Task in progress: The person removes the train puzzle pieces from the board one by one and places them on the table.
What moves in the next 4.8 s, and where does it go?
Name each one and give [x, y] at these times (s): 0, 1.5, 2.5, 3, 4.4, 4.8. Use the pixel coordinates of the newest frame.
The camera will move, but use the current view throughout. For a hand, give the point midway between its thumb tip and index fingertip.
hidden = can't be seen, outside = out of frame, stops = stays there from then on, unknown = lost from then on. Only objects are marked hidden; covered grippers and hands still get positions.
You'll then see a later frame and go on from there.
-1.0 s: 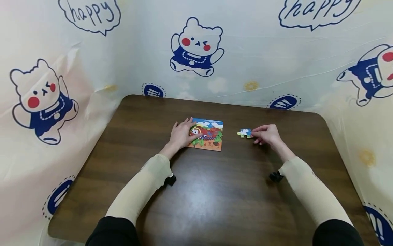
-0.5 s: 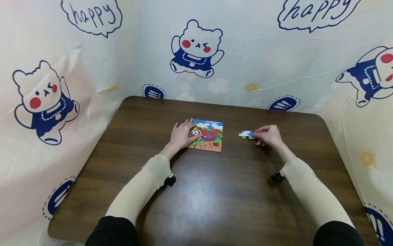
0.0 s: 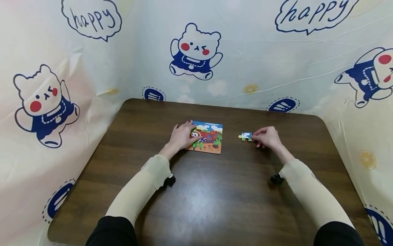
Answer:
left hand: [193, 131] [192, 147] stops
right hand: [247, 137] [242, 133] [196, 126] [194, 126] [193, 124] [195, 122]

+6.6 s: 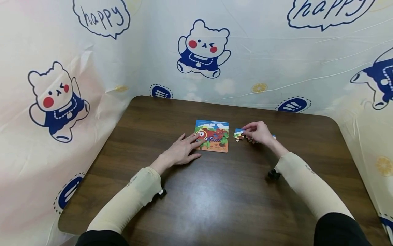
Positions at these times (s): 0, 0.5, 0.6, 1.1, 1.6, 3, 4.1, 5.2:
red and green train rear puzzle piece: [223, 137] [223, 137] [223, 137] [223, 137] [223, 137] [223, 136] [234, 134] [263, 151]
right hand: [238, 131] [238, 130] [238, 130] [238, 128] [236, 128] [219, 134] [228, 132] [259, 149]

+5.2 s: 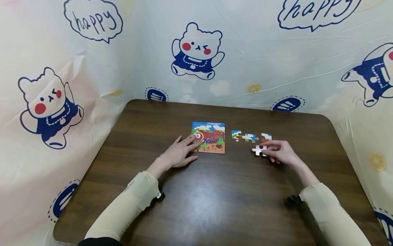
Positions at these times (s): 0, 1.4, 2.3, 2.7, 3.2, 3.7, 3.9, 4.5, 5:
red and green train rear puzzle piece: [260, 150] [267, 152] stops
right hand: [256, 148] [266, 149] [266, 149] [266, 150] [248, 137] [218, 131] [210, 133] [205, 135] [206, 133]

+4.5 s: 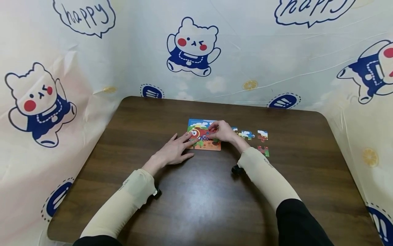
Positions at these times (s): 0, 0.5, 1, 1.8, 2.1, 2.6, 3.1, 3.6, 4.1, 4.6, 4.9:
red train body and wheels puzzle piece: [204, 135] [205, 135] [205, 134] [204, 135] [204, 135] [204, 134] [205, 133] [217, 139] [236, 145] [244, 148] [246, 147]
right hand: [202, 133] [202, 130] [202, 128] [201, 132] [201, 132] [200, 131] [202, 131] [217, 135] [236, 143] [243, 146] [245, 146]

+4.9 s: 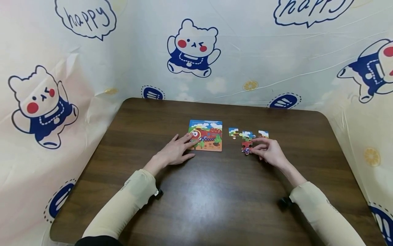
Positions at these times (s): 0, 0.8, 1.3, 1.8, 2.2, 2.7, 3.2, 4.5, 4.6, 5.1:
right hand: [246, 146] [247, 148] [244, 149] [219, 135] [204, 130] [199, 132] [198, 132] [194, 131] stops

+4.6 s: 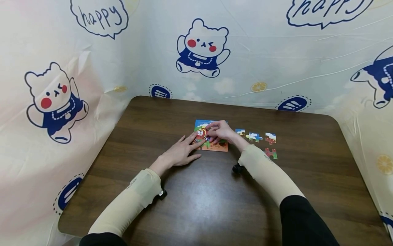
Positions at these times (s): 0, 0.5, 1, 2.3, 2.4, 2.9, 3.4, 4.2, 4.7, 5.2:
train face puzzle piece: [201, 133] [201, 133] [203, 133] [236, 145] [237, 146] [238, 147] [239, 147] [239, 149] [239, 150] hidden
right hand: [200, 130] [200, 130] [203, 130] [237, 144] [238, 144] [238, 146] [239, 147] [237, 145] [225, 142] [214, 144]

